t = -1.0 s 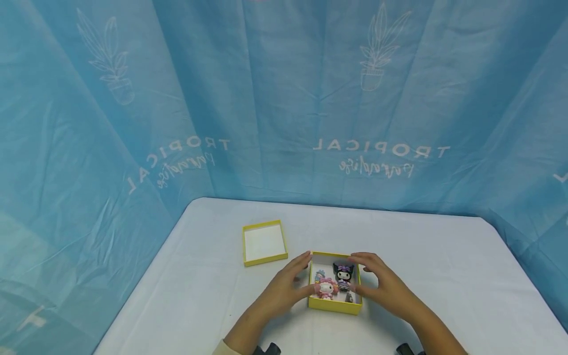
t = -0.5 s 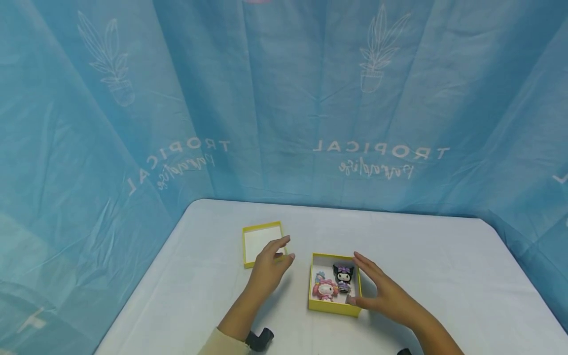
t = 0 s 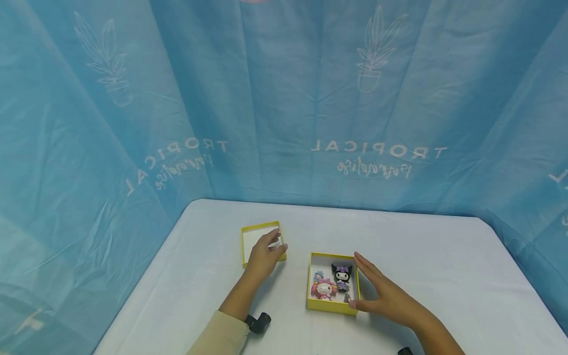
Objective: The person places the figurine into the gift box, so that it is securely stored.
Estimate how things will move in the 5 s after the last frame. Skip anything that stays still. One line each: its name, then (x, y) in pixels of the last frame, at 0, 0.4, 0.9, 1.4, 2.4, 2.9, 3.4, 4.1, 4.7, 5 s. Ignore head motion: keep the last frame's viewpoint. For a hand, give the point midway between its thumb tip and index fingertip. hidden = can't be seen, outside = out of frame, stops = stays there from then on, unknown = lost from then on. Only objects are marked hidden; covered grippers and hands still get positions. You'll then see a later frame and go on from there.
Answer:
yellow square box lid: (264, 244) (263, 243) (262, 244) (262, 245) (262, 246) (260, 239) (262, 233) (281, 231) (290, 233) (288, 231)
left hand: (274, 236) (272, 240) (275, 247) (276, 251) (276, 252) (271, 246) (264, 238) (260, 233) (269, 230) (268, 227)

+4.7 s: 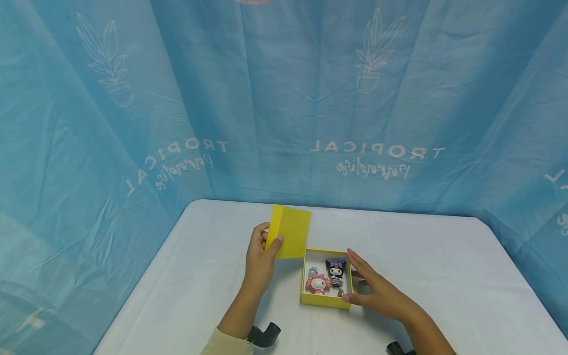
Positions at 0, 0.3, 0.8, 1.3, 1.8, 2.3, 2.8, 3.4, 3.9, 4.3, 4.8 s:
yellow square box lid: (289, 233) (288, 231) (307, 243) (319, 255) (325, 263) (326, 267) (326, 269) stops
left hand: (269, 229) (268, 227) (279, 234) (287, 242) (293, 252) (296, 259) (297, 262) (298, 260) (301, 262) (304, 266) (305, 271)

